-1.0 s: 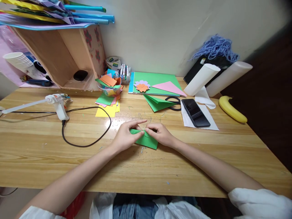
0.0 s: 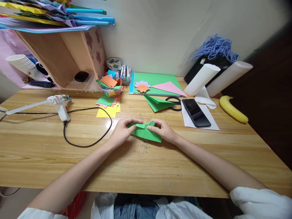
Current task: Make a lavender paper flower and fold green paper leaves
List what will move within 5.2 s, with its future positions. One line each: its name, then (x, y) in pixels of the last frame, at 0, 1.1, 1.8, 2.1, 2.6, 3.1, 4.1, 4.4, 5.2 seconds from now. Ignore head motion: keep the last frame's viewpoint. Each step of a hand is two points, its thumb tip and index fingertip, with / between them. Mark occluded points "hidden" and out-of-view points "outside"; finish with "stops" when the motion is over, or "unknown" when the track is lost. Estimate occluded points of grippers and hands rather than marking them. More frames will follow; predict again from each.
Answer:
partly folded green paper: (145, 132) (145, 135) (145, 133) (145, 133) (147, 134) (145, 136) (142, 134) (142, 135) (142, 137)
left hand: (137, 125)/(143, 123) (141, 128)/(142, 128) (142, 128)/(143, 129) (142, 126)/(140, 130) (145, 129)/(142, 132) (144, 130)/(142, 124) (147, 127)/(141, 120) (146, 128)/(142, 124) (145, 130)/(143, 127)

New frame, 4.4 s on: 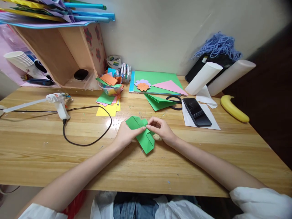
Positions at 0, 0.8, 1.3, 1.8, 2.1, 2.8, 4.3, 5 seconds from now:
left hand: (146, 127)/(142, 123) (145, 129)/(143, 126) (144, 130)/(142, 128) (143, 128)/(141, 126) (142, 127)/(141, 126) (141, 122)/(139, 127) (145, 128)/(142, 132) (144, 128)/(143, 131)
right hand: (146, 127)/(149, 126) (146, 126)/(150, 128) (145, 128)/(149, 129) (146, 125)/(149, 129) (147, 123)/(147, 129) (146, 127)/(148, 127) (146, 132)/(148, 133) (147, 129)/(147, 131)

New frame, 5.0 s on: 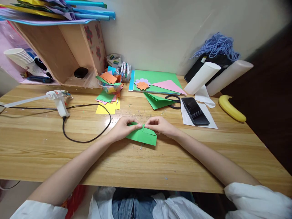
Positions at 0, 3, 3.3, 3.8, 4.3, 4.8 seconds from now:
partly folded green paper: (142, 135) (140, 134) (140, 134) (138, 134) (137, 133) (136, 132)

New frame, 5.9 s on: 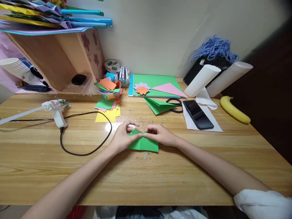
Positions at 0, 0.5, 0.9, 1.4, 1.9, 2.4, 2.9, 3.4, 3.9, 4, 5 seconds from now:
left hand: (143, 134)/(139, 127) (142, 130)/(137, 123) (140, 127)/(140, 131) (142, 134)/(140, 134) (141, 135)/(139, 137) (142, 136)/(138, 139) (145, 138)/(142, 140) (142, 135)/(139, 139) (142, 136)/(139, 140) (142, 136)/(139, 139) (143, 136)/(142, 138)
right hand: (143, 135)/(147, 138) (143, 133)/(144, 132) (143, 134)/(146, 133) (142, 136)/(145, 136) (142, 136)/(144, 137) (143, 138)/(145, 139) (147, 140)/(147, 138) (144, 139)/(146, 138) (143, 139)/(146, 138) (143, 139)/(146, 138) (143, 134)/(145, 134)

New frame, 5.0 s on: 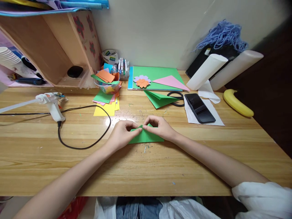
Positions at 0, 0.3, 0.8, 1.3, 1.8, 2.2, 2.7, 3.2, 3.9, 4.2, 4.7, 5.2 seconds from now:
partly folded green paper: (145, 136) (146, 140) (140, 123) (140, 135) (146, 139) (142, 139) (140, 136) (139, 132) (138, 135) (140, 137) (141, 140) (142, 143)
left hand: (142, 129)/(141, 132) (143, 132)/(142, 136) (136, 120)/(134, 123) (143, 125)/(142, 128) (145, 126)/(142, 133) (141, 122)/(138, 130) (141, 123)/(144, 121) (140, 121)/(143, 117) (144, 126)/(141, 121) (145, 128)/(143, 122) (146, 131)/(145, 123) (148, 133)/(149, 120)
right hand: (143, 128)/(144, 128) (143, 131)/(144, 130) (147, 117)/(145, 117) (144, 124)/(146, 124) (146, 124)/(142, 122) (149, 127)/(139, 122) (148, 129)/(138, 121) (146, 131)/(136, 119) (145, 124)/(146, 126) (145, 123)/(146, 127) (144, 125)/(145, 129) (143, 127)/(146, 129)

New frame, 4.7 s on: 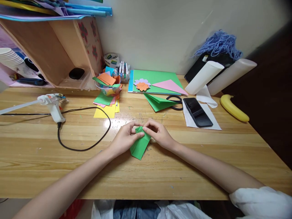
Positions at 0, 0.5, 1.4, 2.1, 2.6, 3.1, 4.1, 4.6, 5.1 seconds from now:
partly folded green paper: (141, 143) (141, 145) (139, 138) (138, 128) (139, 122) (139, 126) stops
left hand: (146, 134)/(145, 126) (147, 136)/(148, 123) (140, 125)/(141, 116) (138, 123)/(135, 119) (140, 124)/(136, 124) (142, 126)/(143, 125) (139, 124)/(140, 125) stops
right hand: (143, 128)/(144, 132) (143, 129)/(145, 132) (146, 125)/(149, 128) (142, 131)/(144, 132) (145, 124)/(142, 122) (148, 126)/(140, 115) (147, 128)/(140, 116) (145, 125)/(142, 123) (143, 126)/(145, 128)

